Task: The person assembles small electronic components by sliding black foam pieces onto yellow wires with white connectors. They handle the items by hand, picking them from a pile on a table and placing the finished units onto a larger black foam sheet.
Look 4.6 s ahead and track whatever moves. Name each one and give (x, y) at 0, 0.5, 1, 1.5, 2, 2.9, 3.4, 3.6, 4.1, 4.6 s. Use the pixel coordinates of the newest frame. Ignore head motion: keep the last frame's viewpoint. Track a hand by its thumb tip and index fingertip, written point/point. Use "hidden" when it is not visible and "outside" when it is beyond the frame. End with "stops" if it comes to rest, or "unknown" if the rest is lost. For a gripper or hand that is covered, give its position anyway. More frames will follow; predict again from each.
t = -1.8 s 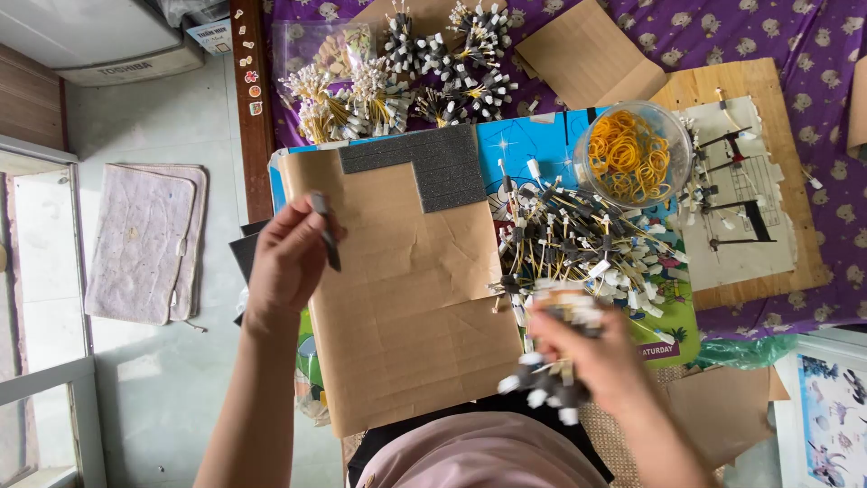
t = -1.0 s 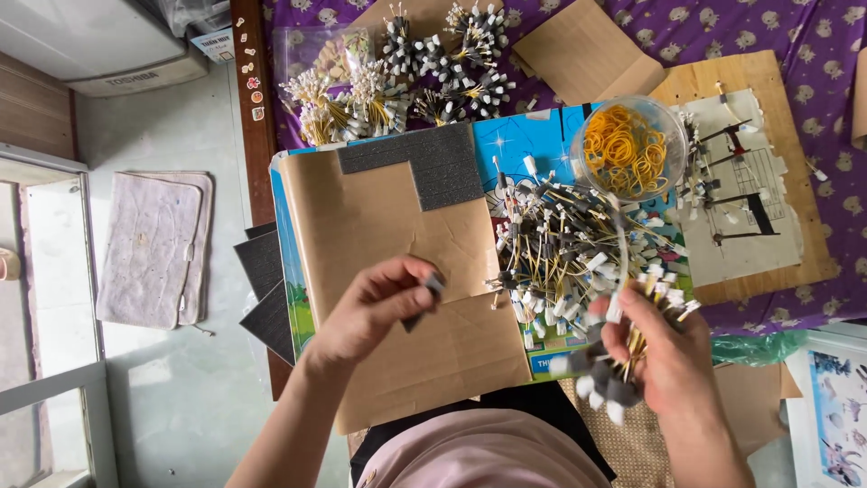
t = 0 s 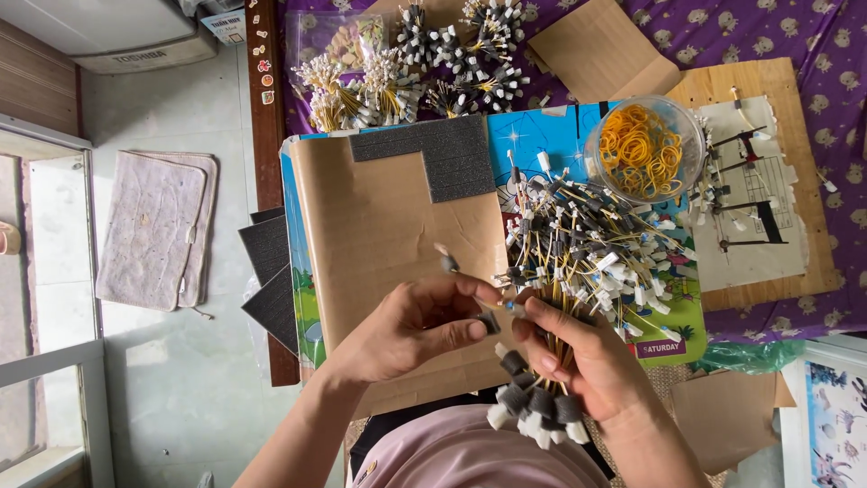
bundle of yellow wires with foam and white connectors: (549, 373) (552, 348) (556, 343) (549, 343) (537, 350) (534, 371) (547, 375) (546, 367) (539, 359) (546, 349)
black foam strip: (486, 321) (484, 326) (488, 329) (495, 304) (495, 307) (479, 322) (490, 332) (503, 327) (516, 296) (496, 307)
yellow wire with white connectors: (471, 282) (472, 244) (467, 249) (456, 255) (435, 289) (430, 322) (442, 351) (455, 306) (475, 245) (436, 321)
left hand: (481, 333)/(499, 306) (493, 311)/(481, 294) (500, 310)/(482, 297) (499, 308)/(477, 304) (495, 316)/(496, 310) (465, 304)/(490, 288) (473, 323)/(490, 307) (487, 330)/(501, 316) (484, 322)/(504, 307) (497, 343)/(507, 288)
right hand: (532, 310)/(523, 323) (522, 325)/(532, 300) (518, 330)/(528, 314) (518, 337)/(528, 326) (511, 327)/(518, 310) (517, 347)/(529, 326) (514, 347)/(522, 348) (520, 330)/(532, 339) (539, 310)/(541, 308) (519, 327)/(515, 319)

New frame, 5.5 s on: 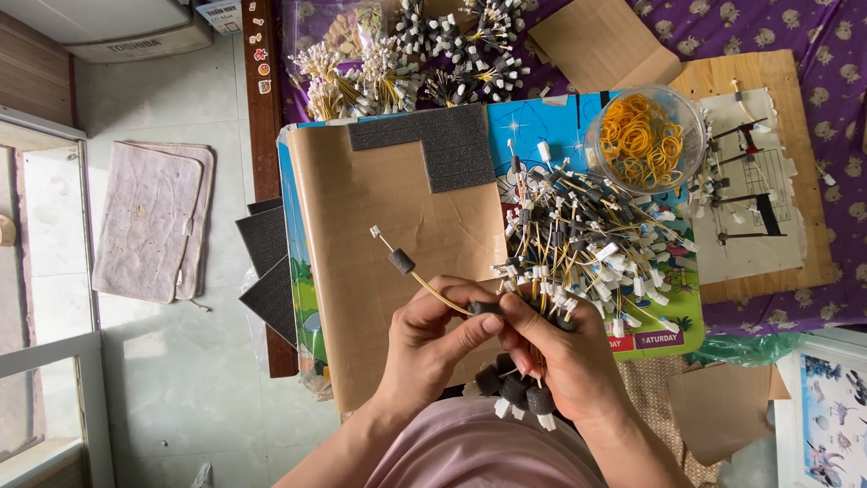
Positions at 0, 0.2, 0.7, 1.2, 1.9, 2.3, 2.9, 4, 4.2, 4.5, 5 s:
bundle of yellow wires with foam and white connectors: (531, 355) (533, 349) (621, 356) (596, 357) (555, 352) (544, 341) (480, 286) (487, 300) (507, 310) (522, 304) (521, 316)
black foam strip: hidden hidden hidden hidden hidden hidden (404, 117) (453, 231) (447, 262) (472, 275) (483, 260)
yellow wire with white connectors: (431, 289) (487, 304) hidden hidden hidden hidden hidden hidden hidden hidden hidden
yellow wire with white connectors: hidden hidden hidden (533, 299) (477, 311) (502, 271) (430, 229) (464, 185) (440, 224) (442, 225) (446, 229)
left hand: (497, 323)/(494, 309) (500, 337)/(465, 373) (522, 288)/(523, 286) (495, 297)/(501, 290) (436, 303)/(440, 302) (405, 255)/(407, 248) (419, 133)/(411, 131) (475, 273)/(464, 215) (462, 262)/(459, 265) (472, 285)/(469, 290) (480, 271)/(481, 279)
right hand: (507, 303)/(514, 329) (534, 287)/(510, 270) (612, 313)/(605, 313) (586, 316)/(577, 308) (543, 310)/(531, 295) (562, 283)/(547, 275) (477, 240)/(471, 236) (508, 234)/(496, 237) (504, 247)/(491, 258) (510, 269)/(510, 253) (507, 277)/(508, 274)

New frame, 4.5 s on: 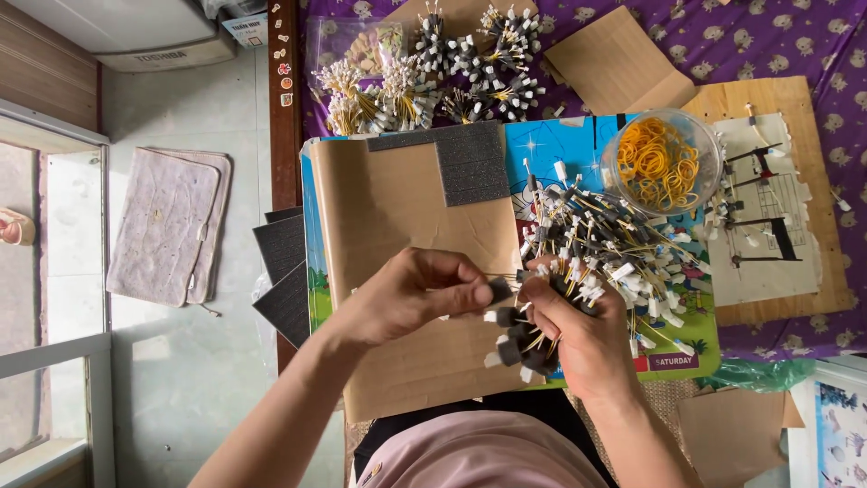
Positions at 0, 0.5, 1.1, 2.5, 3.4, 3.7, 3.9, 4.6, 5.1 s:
bundle of yellow wires with foam and white connectors: (542, 320) (544, 332) (544, 339) (553, 346) (560, 347) (559, 354) (552, 362) (555, 342) (484, 332)
black foam strip: (496, 290) (507, 275) (503, 294) (511, 305) (508, 297) (507, 313) (503, 318) hidden hidden
yellow wire with white connectors: (465, 240) (471, 243) (468, 255) (461, 295) (440, 292) (435, 335) (431, 339) hidden hidden
yellow wire with white connectors: (371, 292) (371, 292) (371, 292) (371, 292) (371, 292) (371, 292) (371, 292) (399, 298) (415, 305)
left hand: (495, 299)/(491, 305) (505, 286)/(504, 294) (516, 297)/(501, 264) (514, 345)/(519, 332) (506, 333)/(512, 275) (515, 342)/(511, 296) (514, 343)/(505, 307) (462, 297)/(464, 298) (436, 326)/(428, 306)
right hand: (531, 285)/(531, 269) (530, 293)/(531, 290) (521, 320)/(531, 313) (535, 297)/(535, 320) (537, 320)/(553, 296) (539, 310)/(538, 295) (530, 309)/(522, 306) (539, 300)/(540, 291) (457, 309)/(468, 316)

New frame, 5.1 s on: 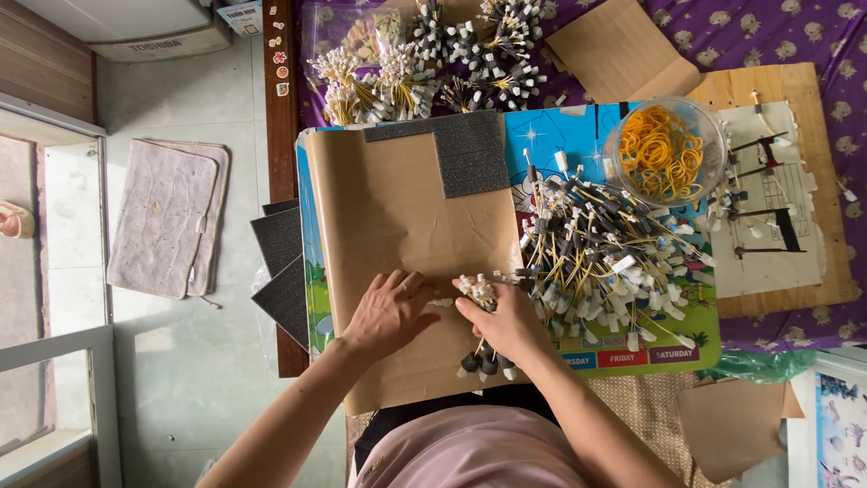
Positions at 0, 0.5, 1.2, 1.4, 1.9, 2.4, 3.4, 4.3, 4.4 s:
bundle of yellow wires with foam and white connectors: (482, 325) (469, 313) (479, 316) (488, 314) (523, 323) (527, 335) (541, 368) (540, 351) (542, 353)
black foam strip: hidden hidden (442, 55) (427, 266) (478, 279) (468, 305) (473, 303) (496, 292) (495, 297)
yellow wire with white connectors: (413, 298) (409, 285) (415, 288) (446, 268) (429, 239) (442, 241) (433, 334) (425, 298) (424, 301)
left hand: (434, 319)/(427, 299) (463, 223)/(433, 197) (430, 53)/(423, 46) (443, 216)/(446, 154) (473, 288)/(466, 216) (482, 312)/(444, 280) (459, 297)/(473, 235) (490, 335)/(502, 270) (492, 336)/(500, 279)
right hand: (455, 302)/(467, 310) (447, 282)/(452, 289) (453, 288)/(447, 288) (477, 282)/(466, 267) (500, 301)/(526, 285) (506, 306)/(521, 304) (508, 329)/(521, 331) (527, 320)/(549, 290) (527, 320)/(546, 299)

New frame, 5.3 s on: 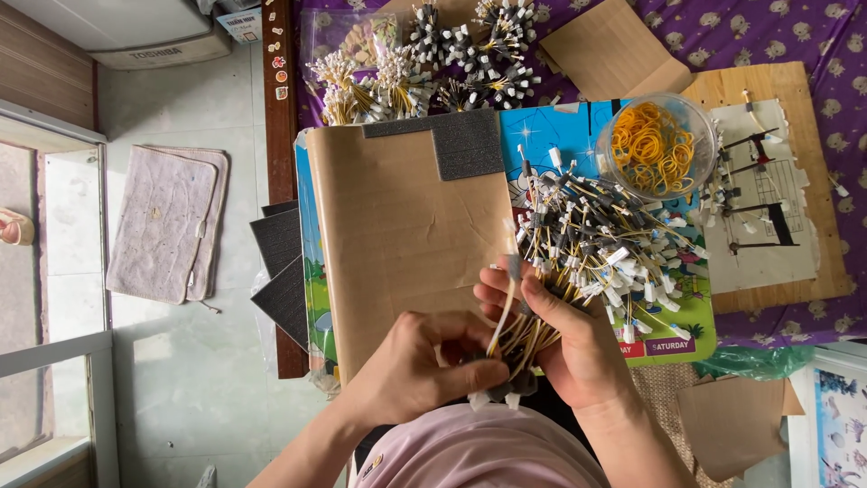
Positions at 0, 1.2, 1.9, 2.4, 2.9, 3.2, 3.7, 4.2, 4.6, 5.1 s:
bundle of yellow wires with foam and white connectors: (531, 336) (523, 321) (508, 331) (473, 261) (476, 259) (485, 256) (513, 321) (499, 327) (510, 315) (507, 318)
black foam strip: (397, 127) (397, 127) (397, 127) (401, 119) (342, 102) (366, 140) (436, 254) (457, 266) (457, 270) (457, 274)
yellow wire with white connectors: hidden (445, 249) (431, 259) (431, 180) (447, 176) (473, 152) (481, 208) (437, 239) (430, 218) (430, 219)
yellow wire with white connectors: hidden hidden (418, 274) (425, 249) stops
yellow wire with white connectors: hidden (458, 274) (403, 273) (388, 246) stops
left hand: (504, 374)/(495, 369) (435, 242)/(440, 247) (425, 255)/(422, 257) (422, 135)/(426, 132) (318, 78)/(313, 80) (338, 122)/(327, 112) (467, 260)/(470, 250) (459, 279)/(459, 302) (461, 285)/(456, 310) (462, 285)/(455, 316)
right hand: (526, 285)/(502, 265) (496, 295)/(497, 297) (480, 300)/(479, 306) (454, 220)/(455, 214) (461, 215)/(466, 209) (484, 204)/(481, 202) (507, 271)/(495, 257) (502, 272)/(489, 264) (491, 294)/(494, 278) (486, 294)/(489, 282)

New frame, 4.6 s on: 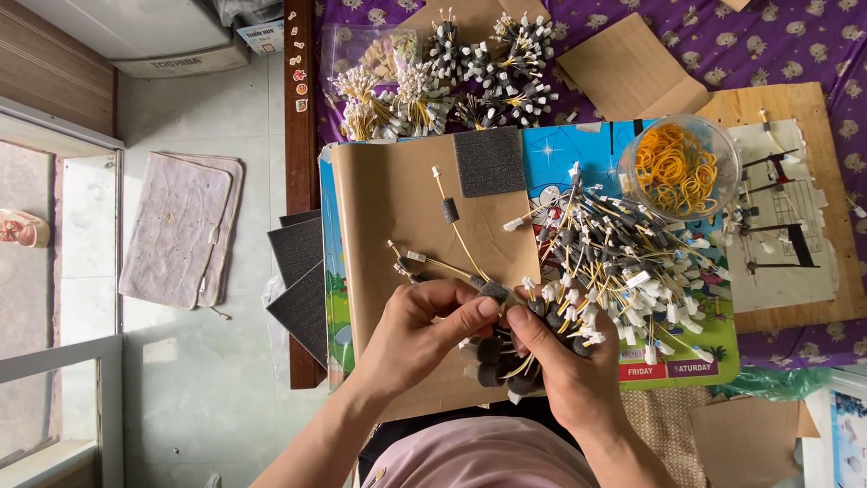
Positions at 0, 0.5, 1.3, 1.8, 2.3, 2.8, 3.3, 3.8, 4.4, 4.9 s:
bundle of yellow wires with foam and white connectors: (539, 336) (537, 340) (532, 374) (550, 375) (558, 339) (562, 335) (564, 342) (556, 358) (541, 371) (559, 371)
black foam strip: (493, 293) (494, 297) (486, 309) (490, 312) (522, 301) (519, 280) (517, 291) (506, 319) (497, 331) hidden
yellow wire with white connectors: (461, 237) (461, 239) (425, 299) (438, 332) (446, 300) (455, 266) (448, 268) (435, 317) (399, 325) (555, 321)
left hand: (494, 307)/(486, 331) (495, 307)/(486, 337) (475, 285)/(498, 275) (469, 306)/(499, 248) (509, 338)/(520, 324) (505, 321)/(501, 294) (506, 342)/(507, 278) (505, 348)/(502, 287) (489, 336)/(489, 314) (518, 386)/(501, 406)
right hand: (521, 315)/(522, 298) (516, 315)/(519, 303) (528, 340)/(515, 325) (520, 341)/(521, 333) (550, 295)/(548, 290) (545, 310)/(551, 303) (538, 322)/(544, 309) (536, 329)/(528, 314) (521, 313)/(521, 345) (552, 326)/(536, 315)

